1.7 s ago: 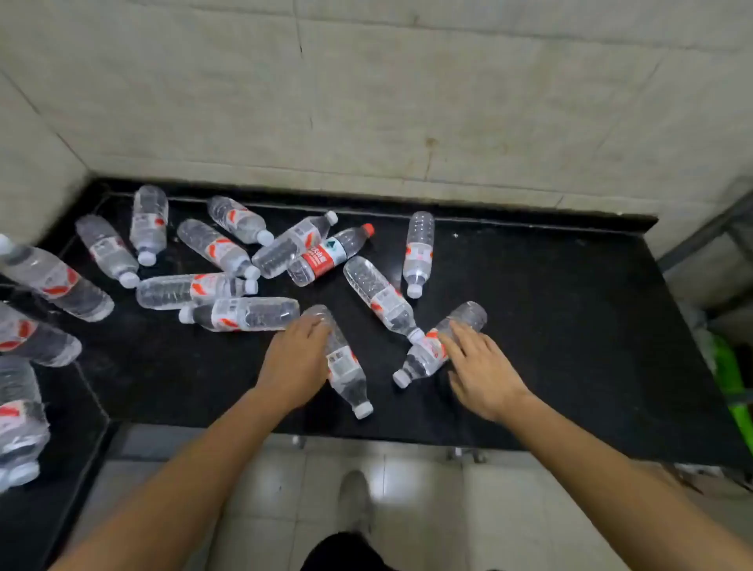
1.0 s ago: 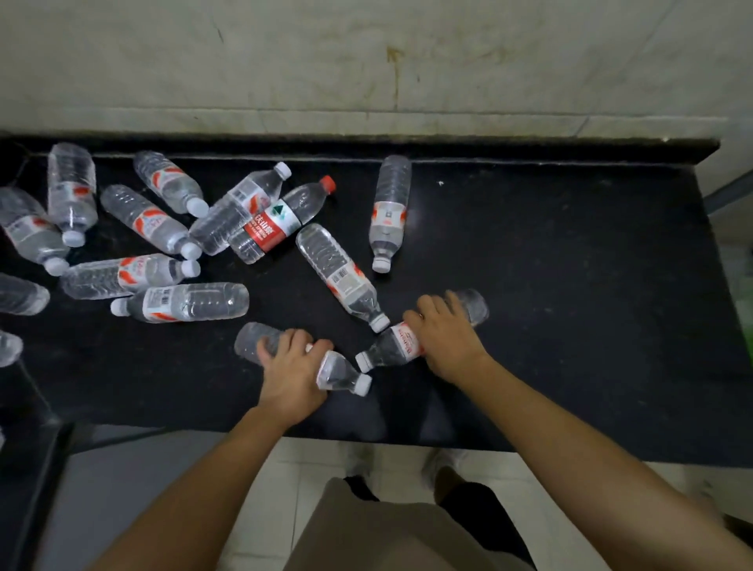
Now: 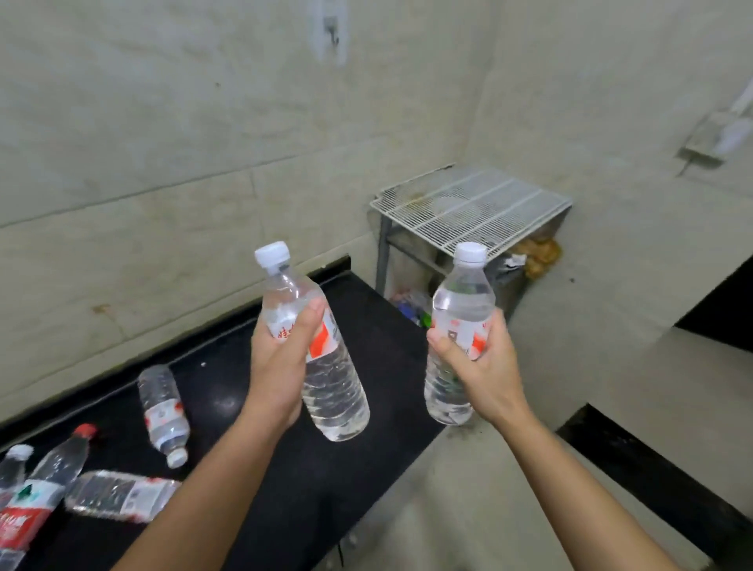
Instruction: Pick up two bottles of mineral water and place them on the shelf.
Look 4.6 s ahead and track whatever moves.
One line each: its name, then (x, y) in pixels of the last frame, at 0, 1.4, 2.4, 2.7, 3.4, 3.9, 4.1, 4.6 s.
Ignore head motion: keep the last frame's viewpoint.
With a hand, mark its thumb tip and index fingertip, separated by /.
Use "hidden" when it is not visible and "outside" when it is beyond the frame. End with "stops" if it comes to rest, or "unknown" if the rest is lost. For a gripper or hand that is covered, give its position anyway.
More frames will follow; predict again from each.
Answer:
white-capped water bottle: (313, 344) (506, 158) (457, 153) (461, 151) (442, 164) (415, 155) (413, 156) (408, 155)
white-capped water bottle: (459, 336) (571, 167) (488, 140) (487, 142) (494, 143) (453, 135) (443, 137) (433, 142)
left hand: (322, 304)/(314, 296) (522, 124)/(500, 132) (470, 133)/(449, 139) (478, 130)/(448, 128) (465, 175)/(443, 164) (437, 167)/(420, 157) (435, 167)/(419, 158) (431, 167)/(410, 162)
right hand: (434, 333)/(457, 314) (553, 170)/(560, 158) (491, 148)/(478, 135) (484, 143)/(474, 130) (482, 149)/(482, 144) (448, 150)/(444, 134) (442, 155)/(433, 138) (440, 174)/(433, 163)

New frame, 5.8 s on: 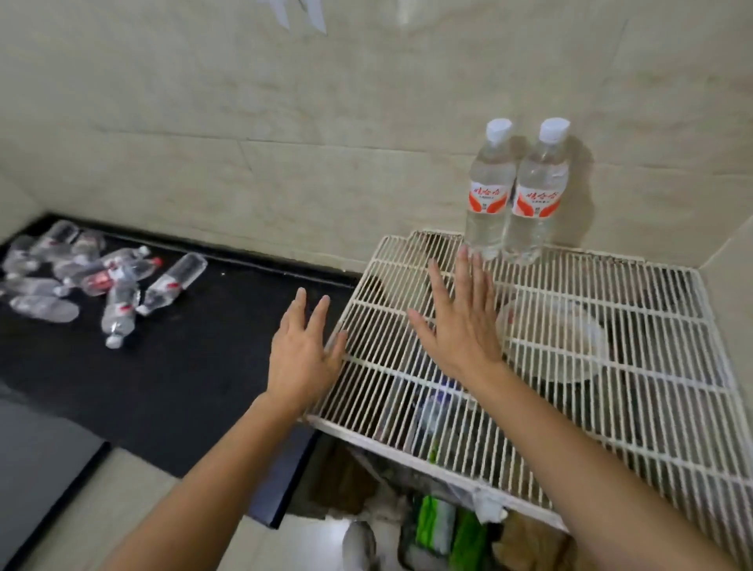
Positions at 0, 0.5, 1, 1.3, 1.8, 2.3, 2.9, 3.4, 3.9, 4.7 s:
white-capped water bottle: (120, 310) (120, 310) (120, 310) (120, 310) (120, 310) (114, 316) (99, 325) (81, 290) (36, 291) (198, 380)
white-capped water bottle: (173, 283) (173, 283) (173, 283) (173, 283) (173, 283) (168, 283) (169, 332) (127, 321) (41, 373) outside
left hand: (343, 334)/(324, 300) (91, 460)/(80, 433) outside (17, 391)/(16, 376) (71, 321)/(85, 301) (102, 323)/(125, 301) (104, 328)/(104, 319) (73, 281)/(101, 285) (16, 274)/(50, 282) (161, 403)/(223, 348)
right hand: (413, 308)/(440, 257) (177, 362)/(197, 313) (59, 412)/(76, 371) (101, 356)/(117, 326) (126, 307)/(136, 280) (155, 302)/(152, 283) (152, 342)/(183, 319) (117, 315)/(155, 295) (47, 355)/(62, 344) (280, 507)/(326, 512)

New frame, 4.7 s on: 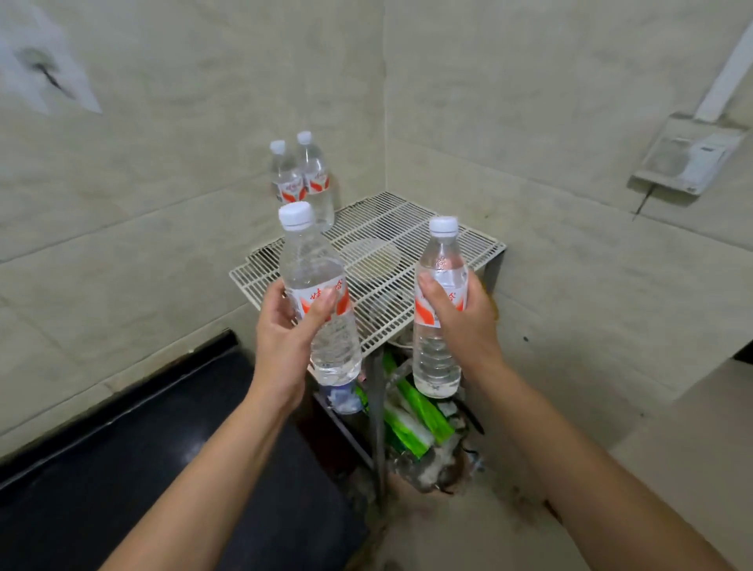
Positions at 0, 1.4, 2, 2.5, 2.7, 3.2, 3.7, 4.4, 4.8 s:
white-capped water bottle: (320, 297) (269, 191) (262, 205) stops
white-capped water bottle: (440, 308) (352, 165) (342, 172) stops
left hand: (332, 297)/(312, 274) (282, 192)/(264, 184) (284, 231)/(271, 232) (284, 230)/(268, 228) (287, 230)/(260, 231) (258, 272)/(220, 273) outside unknown
right hand: (421, 275)/(429, 272) (343, 164)/(341, 155) (343, 209)/(346, 193) (336, 210)/(343, 192) (349, 213)/(356, 193) (303, 218)/(295, 190) (130, 420)/(109, 369) outside outside

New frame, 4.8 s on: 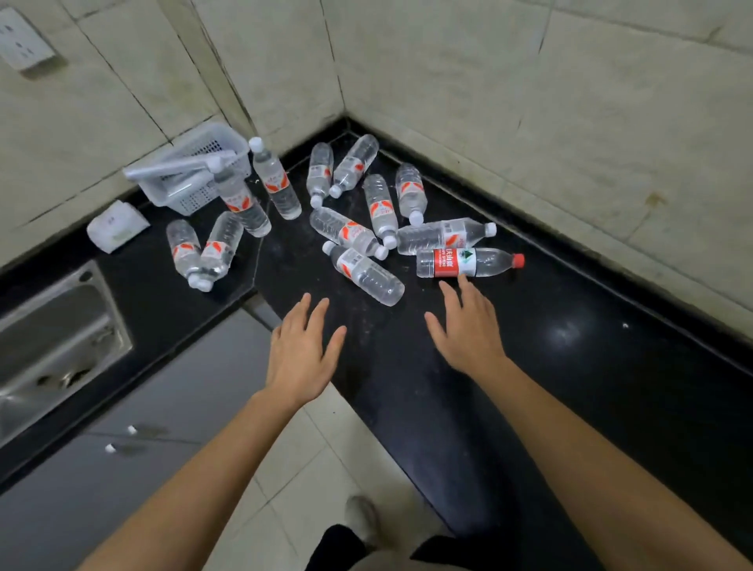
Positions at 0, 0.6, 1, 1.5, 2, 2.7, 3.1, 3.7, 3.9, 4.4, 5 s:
white-capped water bottle: (347, 232) (344, 228) (344, 236) (330, 270) (370, 291) (552, 375) outside hidden hidden hidden hidden
white-capped water bottle: (365, 273) (357, 265) (368, 283) (386, 313) (458, 362) outside outside hidden hidden hidden hidden
left hand: (339, 328)/(321, 299) (328, 240)/(340, 206) (346, 248)/(352, 227) (342, 289)/(336, 259) (391, 293)/(371, 279) (586, 407)/(582, 361) outside unknown
right hand: (430, 314)/(446, 285) (354, 266)/(379, 249) (360, 287)/(382, 263) (370, 325)/(407, 310) (441, 343)/(448, 360) outside/(540, 553) outside unknown

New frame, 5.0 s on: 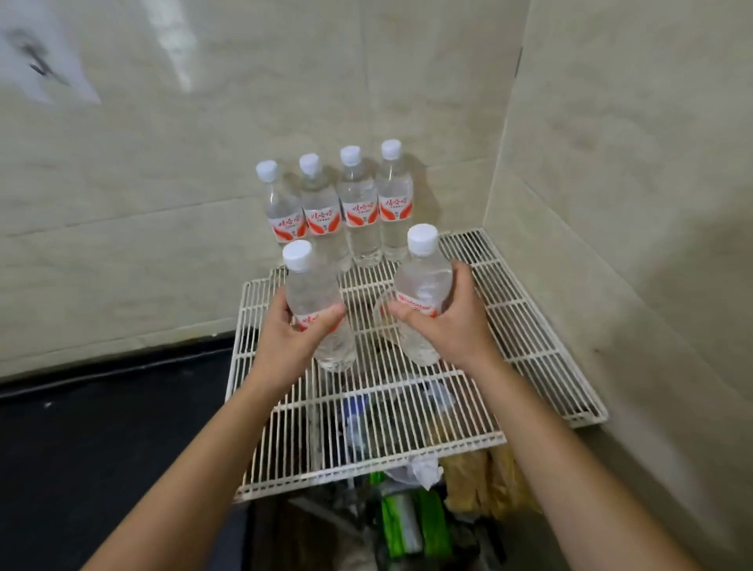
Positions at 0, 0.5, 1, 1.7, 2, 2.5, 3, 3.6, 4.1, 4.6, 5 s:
white-capped water bottle: (319, 308) (321, 312) (313, 303) (290, 252) (288, 254) (289, 250) stops
white-capped water bottle: (421, 297) (419, 302) (405, 293) (332, 241) stops
left hand: (343, 311)/(320, 283) (313, 257)/(309, 231) (295, 247)/(294, 228) (276, 200)/(270, 183) (274, 217)/(269, 188) (273, 213)/(263, 183) (171, 244)/(145, 210) outside outside outside outside
right hand: (392, 308)/(429, 269) (407, 236)/(386, 218) (373, 217)/(408, 229) (295, 182)/(316, 184) (293, 177)/(301, 180) (290, 182)/(303, 170) (296, 225)/(303, 179) (80, 500)/(73, 424) outside outside outside

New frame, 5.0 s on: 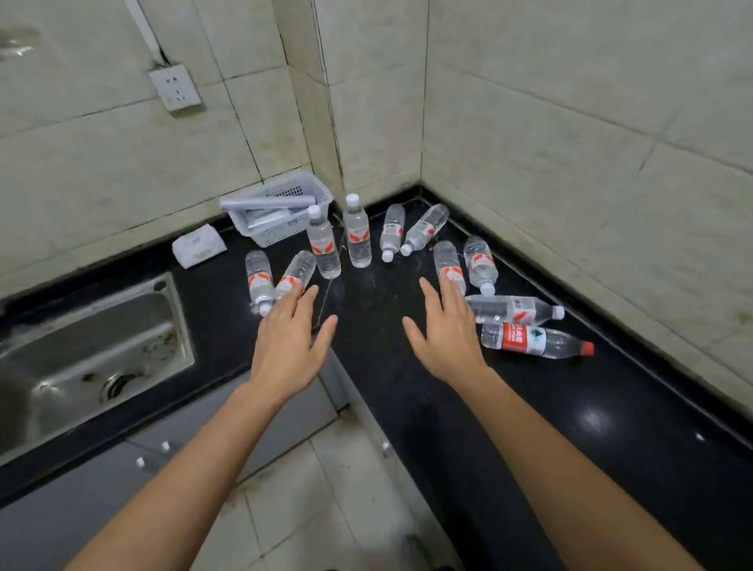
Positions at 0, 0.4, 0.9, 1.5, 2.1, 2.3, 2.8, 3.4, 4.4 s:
white-capped water bottle: (324, 243) (324, 243) (326, 244) (370, 258) (547, 434) outside hidden hidden hidden
white-capped water bottle: (358, 232) (358, 232) (357, 230) (424, 290) outside outside hidden hidden hidden
left hand: (331, 319)/(310, 290) (320, 253)/(308, 241) (332, 245)/(322, 228) (377, 258)/(372, 242) (555, 487)/(566, 418) outside unknown
right hand: (408, 317)/(427, 278) (375, 250)/(397, 228) (341, 234)/(362, 212) (412, 280)/(430, 276) outside outside unknown

